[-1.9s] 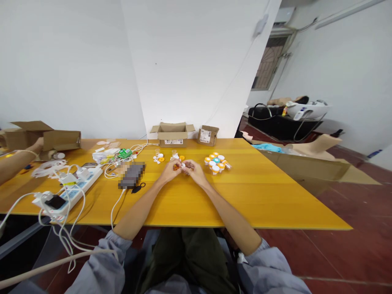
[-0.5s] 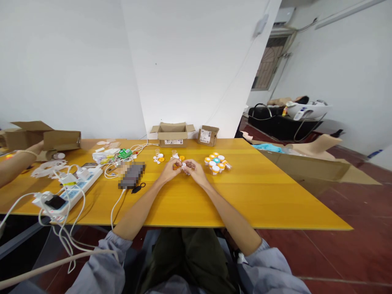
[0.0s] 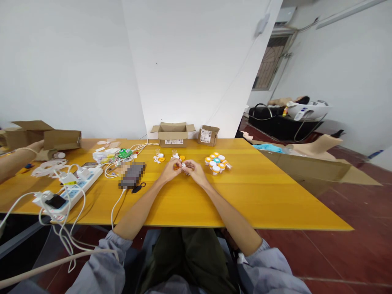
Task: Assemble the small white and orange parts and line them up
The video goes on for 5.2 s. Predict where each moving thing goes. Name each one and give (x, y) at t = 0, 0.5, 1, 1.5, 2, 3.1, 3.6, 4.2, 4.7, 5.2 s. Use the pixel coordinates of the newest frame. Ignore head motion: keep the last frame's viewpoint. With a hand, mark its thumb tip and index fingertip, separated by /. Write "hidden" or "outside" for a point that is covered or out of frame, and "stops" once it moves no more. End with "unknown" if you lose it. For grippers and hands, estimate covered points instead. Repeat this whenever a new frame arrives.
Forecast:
right hand: (181, 168)/(181, 166) (181, 167)/(182, 165) (181, 168)/(182, 165) (182, 167)/(183, 165) (182, 166)/(183, 164) (183, 166)/(184, 164) (180, 172)/(180, 168) (187, 165)/(186, 163) stops

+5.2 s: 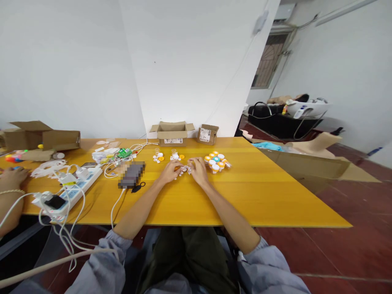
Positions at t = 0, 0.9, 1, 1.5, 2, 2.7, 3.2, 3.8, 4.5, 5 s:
left hand: (183, 168)/(185, 169) (189, 173)/(190, 164) (189, 172)/(190, 164) (171, 152)/(176, 157) (174, 156)/(177, 159) (182, 162)/(183, 163) (182, 164)/(183, 165) (182, 165)/(184, 169) stops
right hand: (190, 165)/(185, 161) (197, 158)/(193, 156) (196, 158)/(192, 157) (170, 177)/(172, 172) (174, 173)/(173, 173) (180, 169)/(178, 166) (186, 162)/(186, 163) (188, 154)/(188, 155) (184, 154)/(185, 154) (187, 152)/(186, 148)

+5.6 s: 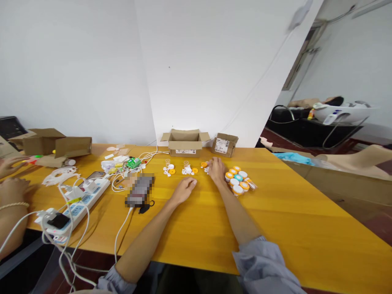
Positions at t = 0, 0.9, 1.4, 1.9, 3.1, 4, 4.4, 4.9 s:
pack of jars with orange and teal lids: (239, 180) (239, 180) (239, 180) (239, 180) (239, 180) (254, 192) stops
right hand: (209, 162)/(209, 160) (210, 166)/(207, 157) (212, 165)/(211, 157) (201, 173)/(214, 167) (217, 167)/(220, 162) (236, 178)/(236, 175) stops

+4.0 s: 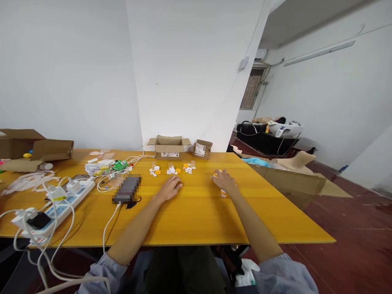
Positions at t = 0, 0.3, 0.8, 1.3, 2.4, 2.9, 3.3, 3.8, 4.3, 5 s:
small lidded jar of white parts: hidden hidden hidden (205, 174) (184, 182) (181, 185) (183, 184) stops
left hand: (181, 185)/(183, 185) (181, 186)/(183, 186) (181, 187)/(183, 186) (182, 187)/(183, 184) (182, 180)/(181, 181) (179, 175)/(174, 188) (181, 178)/(177, 189) (183, 180)/(182, 180) (180, 176)/(176, 186) (181, 177)/(178, 184)
right hand: (212, 177)/(213, 175) (211, 176)/(213, 173) (212, 176)/(211, 175) (201, 176)/(202, 174) (177, 186)/(179, 183) stops

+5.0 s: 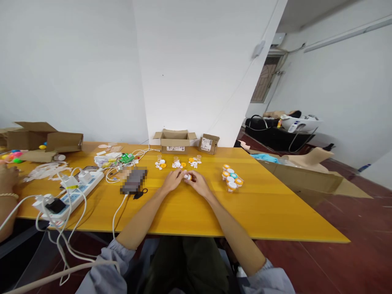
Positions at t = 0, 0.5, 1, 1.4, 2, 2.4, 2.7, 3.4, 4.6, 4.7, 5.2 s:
dark smartphone: (134, 181) (134, 181) (134, 181) (136, 178) (132, 187) (132, 187) (129, 186) (129, 186) (126, 191) stops
left hand: (185, 171)/(183, 178) (179, 185)/(178, 184) (138, 191)/(123, 180) (140, 186)/(127, 173) (132, 197)/(124, 184) (133, 197)/(124, 185) (131, 195)/(122, 184) (132, 194)/(122, 184) (188, 177)/(189, 175) (187, 177)/(187, 175) (187, 174)/(185, 177)

